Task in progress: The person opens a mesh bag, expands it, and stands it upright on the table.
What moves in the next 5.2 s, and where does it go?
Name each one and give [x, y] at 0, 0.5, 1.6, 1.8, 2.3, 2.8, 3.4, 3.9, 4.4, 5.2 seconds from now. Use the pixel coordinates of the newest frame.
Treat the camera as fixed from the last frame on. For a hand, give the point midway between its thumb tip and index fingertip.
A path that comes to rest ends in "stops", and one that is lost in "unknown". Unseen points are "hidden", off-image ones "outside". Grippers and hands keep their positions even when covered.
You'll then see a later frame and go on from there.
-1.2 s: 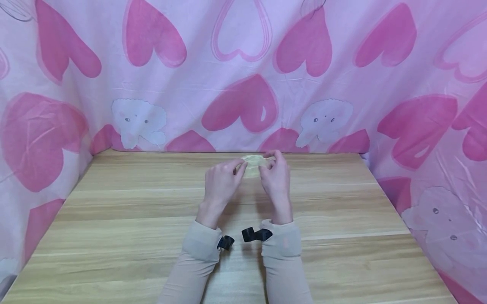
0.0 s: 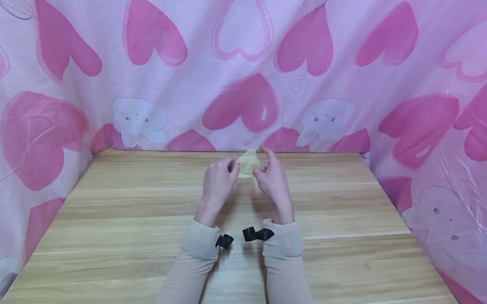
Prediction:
small pale yellow mesh drawstring bag: [247, 165] [249, 168] [247, 156] [246, 154] [251, 156] [242, 155] [237, 157] [246, 161] [247, 162] [248, 164]
left hand: [238, 162] [245, 163] [237, 155] [237, 155] [247, 165] [236, 155] [231, 155] [236, 161] [240, 159] [242, 163]
right hand: [259, 158] [257, 162] [253, 166] [255, 164] [262, 157] [255, 155] [250, 162] [261, 156] [260, 159] [258, 160]

